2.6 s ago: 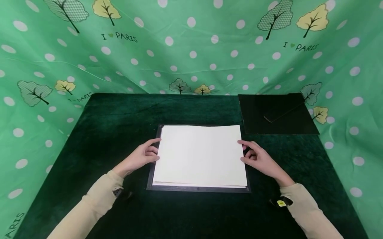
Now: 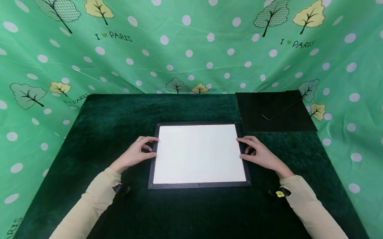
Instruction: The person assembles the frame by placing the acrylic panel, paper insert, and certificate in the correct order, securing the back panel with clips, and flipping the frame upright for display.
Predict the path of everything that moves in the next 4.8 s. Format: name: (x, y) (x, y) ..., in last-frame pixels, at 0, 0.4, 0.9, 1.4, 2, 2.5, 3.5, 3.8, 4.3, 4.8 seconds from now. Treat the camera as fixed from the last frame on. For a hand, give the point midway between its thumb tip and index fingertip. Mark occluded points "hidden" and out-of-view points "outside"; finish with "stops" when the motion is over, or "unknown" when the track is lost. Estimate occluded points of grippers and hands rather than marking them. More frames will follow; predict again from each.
black back panel with stand: (275, 112) (275, 112) (275, 112) (275, 112) (275, 112) (275, 111) (276, 118) (276, 120) (272, 121) (265, 115)
left hand: (153, 147) (158, 138) (190, 139) (212, 130) (243, 125) (252, 121) (246, 119) (244, 120) (236, 120) (226, 117)
right hand: (238, 147) (257, 139) (280, 133) (299, 128) (310, 124) (307, 122) (314, 126) (314, 129) (313, 130) (306, 127)

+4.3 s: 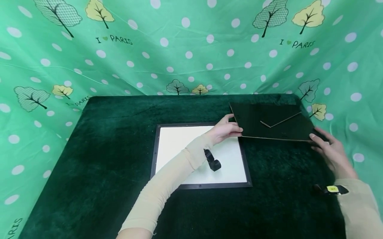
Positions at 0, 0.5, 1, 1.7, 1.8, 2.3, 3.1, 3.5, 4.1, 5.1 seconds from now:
black back panel with stand: (272, 121) (265, 115) (264, 113) (248, 133) (243, 135) (229, 140) (214, 108) (219, 107) (229, 114) (216, 131)
left hand: (236, 121) (226, 117) (227, 121) (202, 119) (204, 117) (204, 121) (187, 104) (191, 106) (172, 95) (174, 120)
right hand: (314, 131) (307, 127) (293, 124) (283, 121) (277, 120) (260, 120) (247, 125) (247, 122) (268, 121) (257, 122)

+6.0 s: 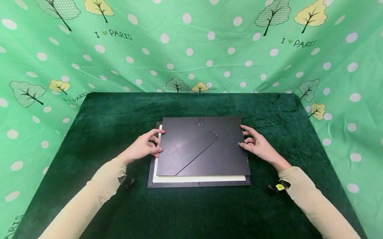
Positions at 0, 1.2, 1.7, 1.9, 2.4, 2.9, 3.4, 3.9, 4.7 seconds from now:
left hand: (160, 142) (153, 139) (155, 140) (155, 140) (155, 140) (156, 137) (156, 137) (157, 136) (159, 134)
right hand: (239, 135) (235, 139) (237, 137) (236, 138) (233, 140) (234, 140) (237, 141) (238, 141) (240, 137)

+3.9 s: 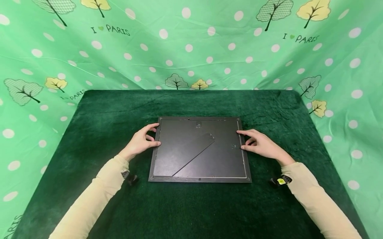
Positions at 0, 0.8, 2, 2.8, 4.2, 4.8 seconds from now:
right hand: (239, 139) (241, 135) (237, 120) (238, 120) (245, 133) (242, 133)

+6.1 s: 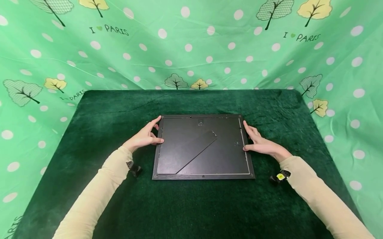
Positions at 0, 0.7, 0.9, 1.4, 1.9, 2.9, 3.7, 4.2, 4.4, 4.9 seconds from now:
right hand: (242, 134) (242, 134) (242, 133) (227, 142) (200, 153) (178, 161) stops

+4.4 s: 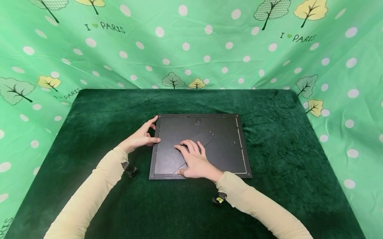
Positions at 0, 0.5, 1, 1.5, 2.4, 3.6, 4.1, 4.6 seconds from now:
left hand: (155, 128) (155, 130) (153, 137) (153, 138) (154, 136) (154, 136) (154, 136) (153, 123)
right hand: (173, 160) (173, 160) (182, 156) (230, 139) (242, 142) stops

